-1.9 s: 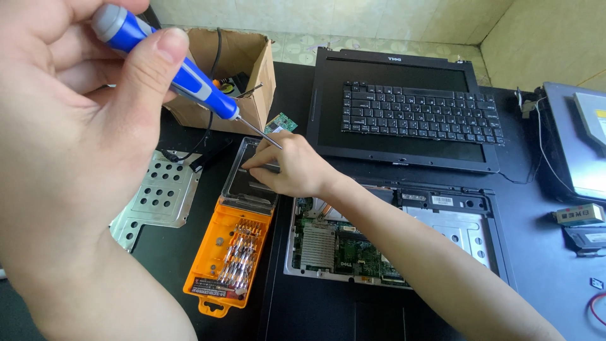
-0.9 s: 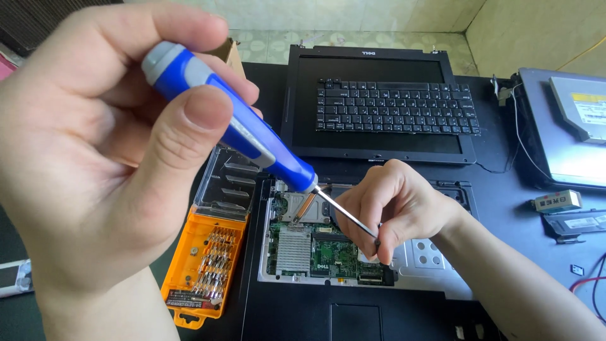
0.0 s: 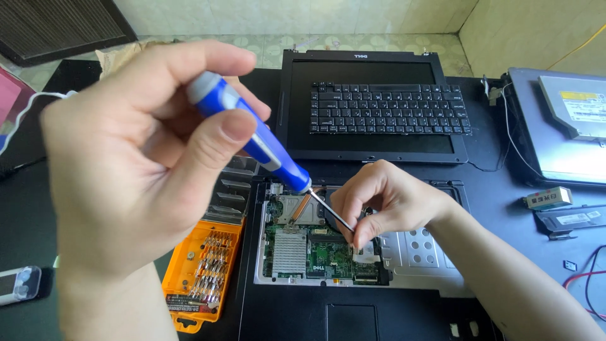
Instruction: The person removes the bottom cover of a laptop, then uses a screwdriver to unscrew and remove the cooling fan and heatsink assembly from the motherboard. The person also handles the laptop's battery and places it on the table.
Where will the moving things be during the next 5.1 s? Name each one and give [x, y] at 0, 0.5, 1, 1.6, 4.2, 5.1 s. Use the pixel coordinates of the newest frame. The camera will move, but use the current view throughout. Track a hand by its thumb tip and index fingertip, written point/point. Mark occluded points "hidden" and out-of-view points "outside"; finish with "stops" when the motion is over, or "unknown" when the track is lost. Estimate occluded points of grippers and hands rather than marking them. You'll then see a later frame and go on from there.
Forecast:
blue and grey screwdriver: [270, 156] [363, 159] [394, 163] [389, 157] hidden [389, 129]
left hand: [263, 116]/[262, 71] [389, 187]/[379, 115] [413, 189]/[411, 126] [412, 180]/[407, 117] unknown
right hand: [359, 247]/[350, 240] [361, 213]/[364, 207] [382, 213]/[384, 208] [385, 212]/[393, 199] [429, 218]/[453, 187] [401, 213]/[414, 181]

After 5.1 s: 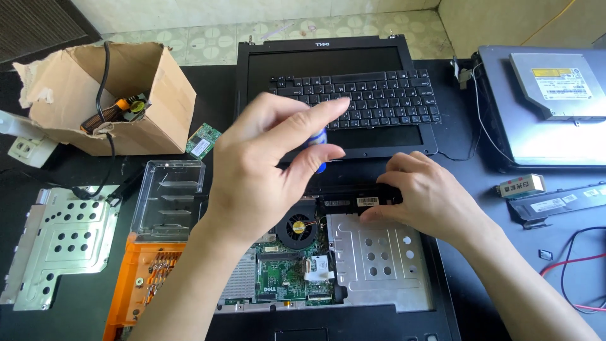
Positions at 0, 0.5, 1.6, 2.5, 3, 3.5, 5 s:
blue and grey screwdriver: [317, 142] [324, 132] [323, 146] [336, 144] [340, 139] [327, 153] [345, 167]
left hand: [341, 143]/[338, 101] [326, 136]/[340, 97] [347, 145]/[343, 116] [338, 147]/[358, 108] [336, 144]/[355, 101] [323, 142]/[346, 107] [318, 156]/[354, 130]
right hand: [365, 219]/[379, 182] [323, 228]/[324, 191] [320, 215]/[326, 191] [319, 171]/[322, 156] [318, 169]/[324, 157] [318, 181]/[310, 158] [325, 186]/[338, 179]

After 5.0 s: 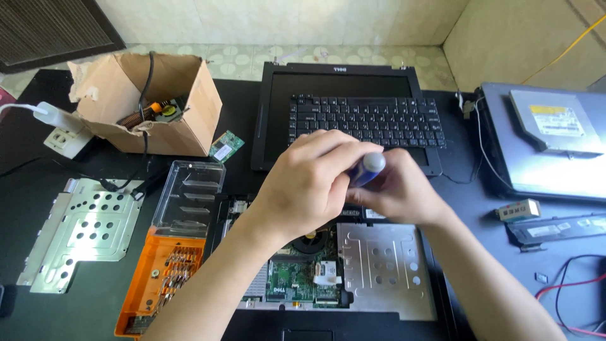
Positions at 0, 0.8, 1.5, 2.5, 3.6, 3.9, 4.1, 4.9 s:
blue and grey screwdriver: [365, 173] [354, 155] [354, 156] [175, 161] [209, 167] [232, 165] [233, 161] [233, 157]
small screw: hidden hidden hidden hidden [322, 291] [327, 283] [331, 274] [322, 248]
left hand: [342, 162]/[376, 141] [368, 154]/[379, 133] [364, 165]/[380, 143] [177, 137]/[175, 127] [130, 67]/[163, 58] [168, 74]/[190, 62] [169, 73]/[193, 62] [187, 79]/[197, 56]
right hand: [341, 193]/[353, 188] [333, 182]/[346, 167] [334, 182]/[337, 156] [391, 208]/[384, 200] [331, 271]/[311, 252] [342, 281]/[327, 275] [348, 290]/[327, 273] [334, 254]/[327, 251]

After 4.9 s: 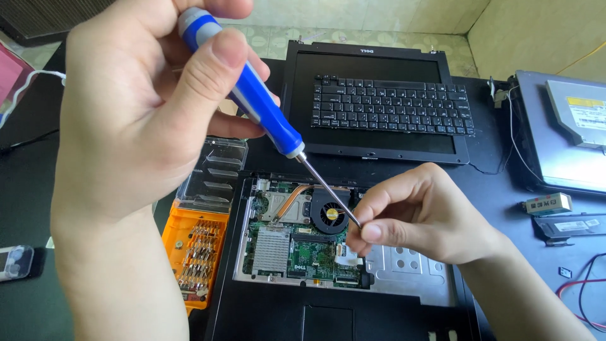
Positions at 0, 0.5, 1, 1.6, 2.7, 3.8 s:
blue and grey screwdriver: [276, 128] [314, 110] [412, 142] hidden [470, 140] [454, 137]
left hand: [242, 37]/[245, 17] [345, 116]/[304, 32] [440, 151]/[444, 106] [468, 158]/[491, 123] [466, 150]/[495, 112] [455, 154]/[472, 117]
right hand: [367, 235]/[357, 232] [369, 208]/[358, 198] [420, 209]/[420, 191] [431, 203]/[433, 198] [420, 191]/[425, 190] [414, 187]/[423, 190]

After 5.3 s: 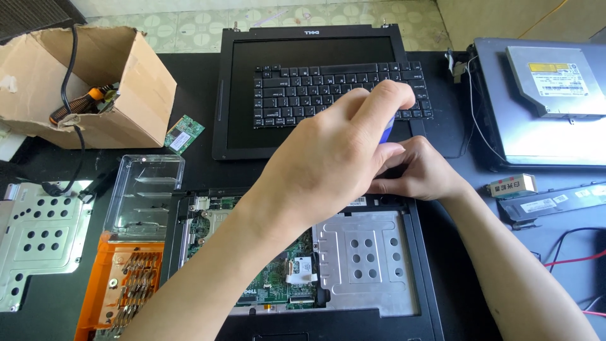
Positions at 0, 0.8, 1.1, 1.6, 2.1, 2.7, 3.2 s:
blue and grey screwdriver: [386, 133] [368, 117] [370, 118] [372, 125] [371, 126] [383, 135] [389, 138]
left hand: [394, 144]/[403, 106] [392, 131]/[388, 84] [394, 131]/[391, 86] [394, 140]/[394, 94] [393, 141]/[395, 97] [396, 151]/[402, 107] [397, 154]/[406, 113]
right hand: [365, 191]/[363, 182] [369, 193]/[367, 188] [369, 196]/[368, 191] [369, 196]/[366, 188] [369, 189]/[369, 189] [376, 199]/[366, 184] [377, 201]/[371, 188]

